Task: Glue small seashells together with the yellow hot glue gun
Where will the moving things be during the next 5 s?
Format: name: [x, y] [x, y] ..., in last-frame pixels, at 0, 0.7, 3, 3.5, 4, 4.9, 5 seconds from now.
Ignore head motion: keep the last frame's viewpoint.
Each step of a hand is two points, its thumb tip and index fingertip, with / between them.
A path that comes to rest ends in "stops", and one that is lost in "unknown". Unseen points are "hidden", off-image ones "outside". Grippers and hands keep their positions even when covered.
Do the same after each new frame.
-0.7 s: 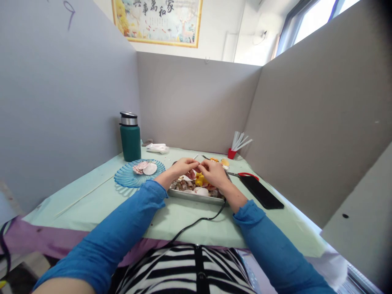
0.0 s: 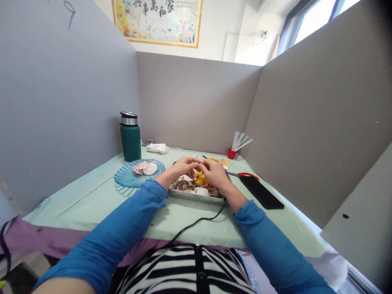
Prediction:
right hand: [200, 165]/[200, 169] [201, 164]/[201, 169] [204, 158]/[205, 165] [204, 157]/[205, 164] [202, 158]/[203, 165] [200, 161]/[201, 168] [200, 161]/[202, 169]

